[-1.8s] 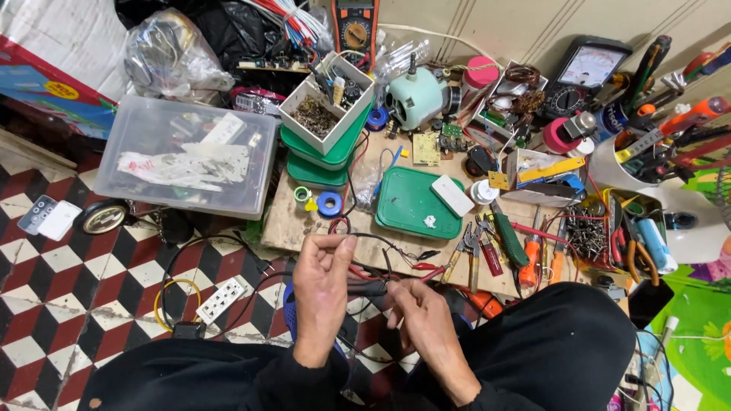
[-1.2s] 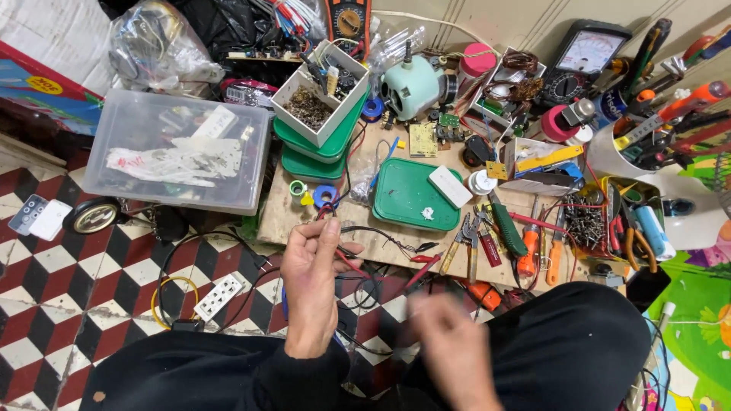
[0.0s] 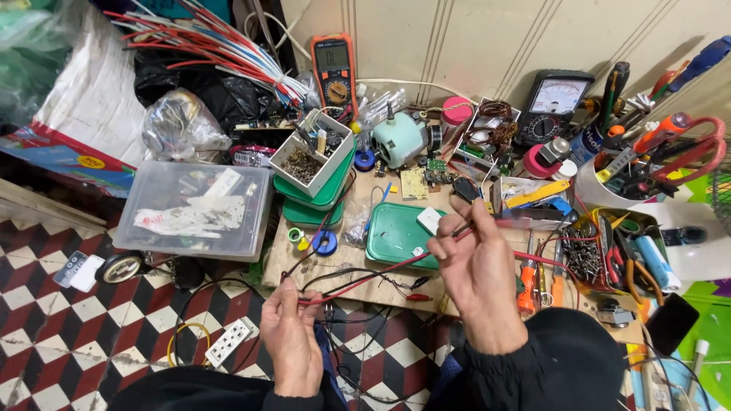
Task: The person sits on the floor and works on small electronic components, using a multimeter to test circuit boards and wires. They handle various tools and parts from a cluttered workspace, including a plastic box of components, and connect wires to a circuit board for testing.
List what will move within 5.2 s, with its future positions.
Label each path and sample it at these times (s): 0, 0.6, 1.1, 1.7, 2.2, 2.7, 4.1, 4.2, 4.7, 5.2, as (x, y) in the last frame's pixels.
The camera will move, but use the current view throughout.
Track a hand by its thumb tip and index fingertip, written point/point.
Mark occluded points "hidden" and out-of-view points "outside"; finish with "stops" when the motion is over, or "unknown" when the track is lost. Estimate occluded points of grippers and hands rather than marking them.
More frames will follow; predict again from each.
red multimeter probe with lead: (459, 233) (439, 240) (402, 250) (399, 252) (425, 248) (403, 235) hidden hidden hidden hidden
black multimeter probe with lead: (461, 227) (425, 240) (387, 251) (380, 248) (372, 255) hidden (361, 260) stops
tiny electronic component: hidden hidden (373, 228) (370, 225) (360, 220) (368, 226) hidden hidden hidden (376, 243)
left hand: (287, 285)/(289, 286) (353, 246)/(358, 242) (362, 236)/(366, 232) (359, 231)/(362, 227) (360, 232)/(354, 218) (370, 239)/(359, 220) (376, 252)/(362, 225) stops
right hand: (482, 202)/(457, 199) (439, 262)/(427, 268) (401, 266)/(391, 279) (397, 268)/(386, 273) (418, 258)/(406, 249) (400, 237)/(390, 222) (393, 257)/(376, 242) stops

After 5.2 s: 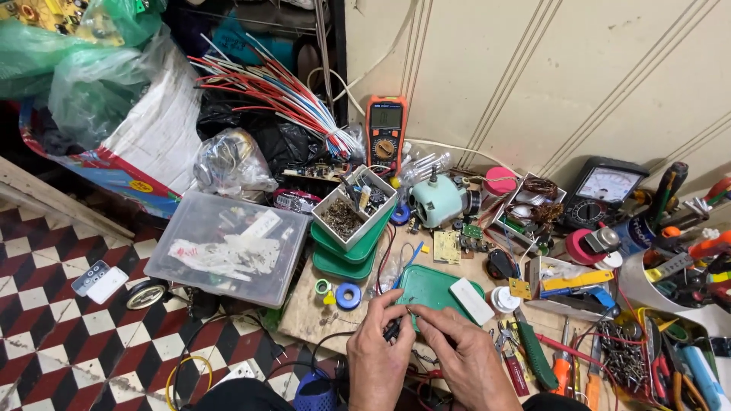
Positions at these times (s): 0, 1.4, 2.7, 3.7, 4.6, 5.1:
black multimeter probe with lead: (392, 331) (393, 332) (385, 351) hidden hidden hidden
tiny electronic component: (409, 312) (413, 306) (406, 329) hidden hidden hidden
left hand: (407, 326)/(397, 294) (407, 328)/(401, 296) (406, 342)/(400, 321) (364, 323)/(358, 312) (438, 216)/(433, 210) (442, 214)/(434, 208)
right hand: (423, 332)/(410, 315) (432, 324)/(415, 312) (418, 339)/(404, 329) (468, 321)/(473, 304) (517, 289)/(533, 287) (545, 284)/(547, 279)

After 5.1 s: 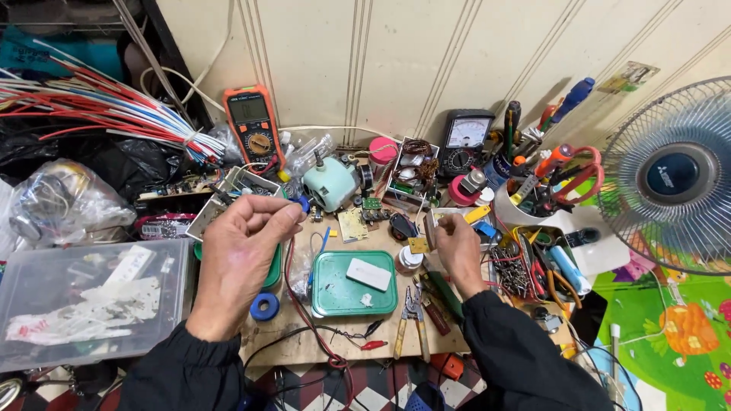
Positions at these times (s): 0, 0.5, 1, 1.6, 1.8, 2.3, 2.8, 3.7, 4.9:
small yellow and green circuit board with wires: (418, 244) (424, 227) (447, 203) (361, 256) (335, 258) stops
tiny electronic component: hidden hidden hidden hidden (303, 257) (313, 257) (318, 259) hidden hidden
left hand: (296, 210)/(291, 205) (299, 220)/(294, 212) (315, 228)/(312, 222) (295, 267)/(292, 260) (295, 270)/(290, 264) (307, 271)/(306, 268) (313, 274)/(311, 273) (315, 275)/(315, 277) (314, 276)/(315, 270)
right hand: (436, 233)/(437, 227) (414, 243)/(417, 236) (453, 207)/(459, 186) (372, 253)/(368, 235) (353, 251)/(340, 229) (354, 249)/(342, 231) (359, 251)/(348, 234) stops

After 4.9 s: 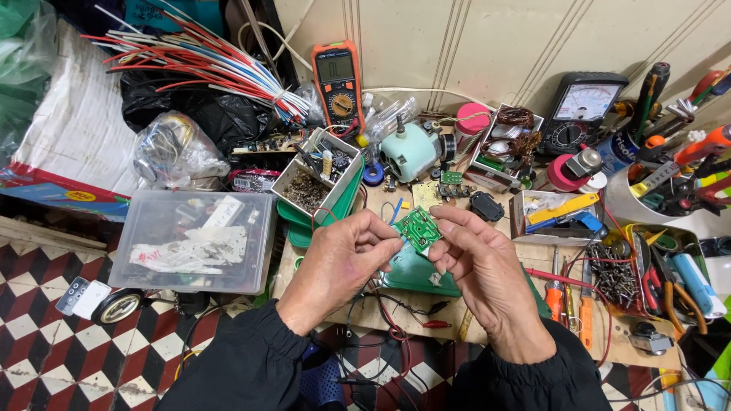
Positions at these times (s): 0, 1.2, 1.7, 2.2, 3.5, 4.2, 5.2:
small yellow and green circuit board with wires: (418, 229) (416, 230) (417, 230) (417, 229) (417, 225) (420, 221) (443, 218)
left hand: (394, 247)/(395, 241) (392, 244)/(392, 238) (391, 247)/(392, 239) (392, 246)/(394, 239) (397, 221)/(402, 223) (404, 236)/(393, 234) (396, 273)/(393, 272)
right hand: (447, 229)/(437, 213) (442, 229)/(429, 213) (443, 232)/(433, 218) (442, 229)/(432, 215) (434, 241)/(435, 220) (451, 228)/(434, 206) (464, 232)/(466, 205)

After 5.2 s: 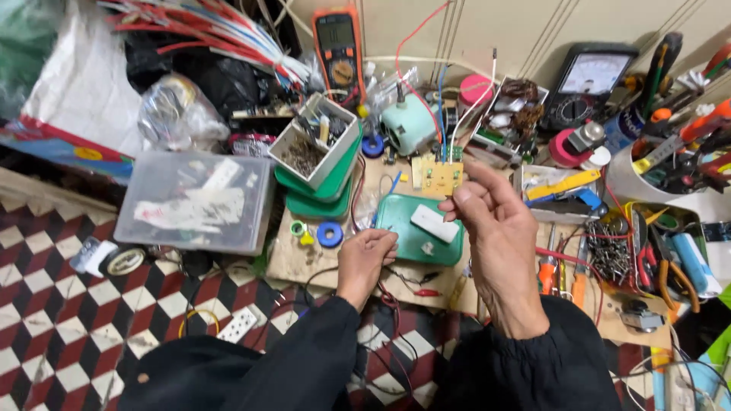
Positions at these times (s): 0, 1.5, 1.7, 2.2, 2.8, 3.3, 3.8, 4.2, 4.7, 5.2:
small yellow and green circuit board with wires: (442, 178) (407, 221) (403, 227) (405, 236) stops
left hand: (396, 238)/(393, 238) (384, 216)/(382, 209) (389, 221)/(394, 216) (403, 238)/(397, 233) (396, 242)/(396, 234) (399, 242)/(397, 237) (396, 243)/(397, 239) stops
right hand: (462, 191)/(466, 166) (430, 225)/(426, 197) (425, 228)/(420, 198) (425, 224)/(423, 194) (424, 224)/(421, 196) (424, 225)/(422, 198) stops

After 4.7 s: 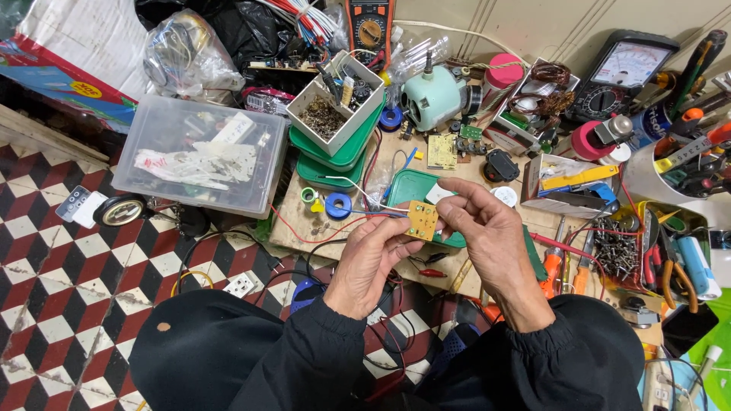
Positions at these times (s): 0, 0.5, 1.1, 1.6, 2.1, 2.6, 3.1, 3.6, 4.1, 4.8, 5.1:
left hand: (411, 218)/(412, 218) (410, 218)/(410, 219) (410, 218)/(410, 218) (409, 218)/(410, 220) (409, 220)/(410, 222) (409, 222)/(410, 223) (410, 220)/(409, 223) (410, 219)/(408, 223) (409, 220)/(407, 224) (408, 219)/(411, 215) (393, 218)/(388, 218)

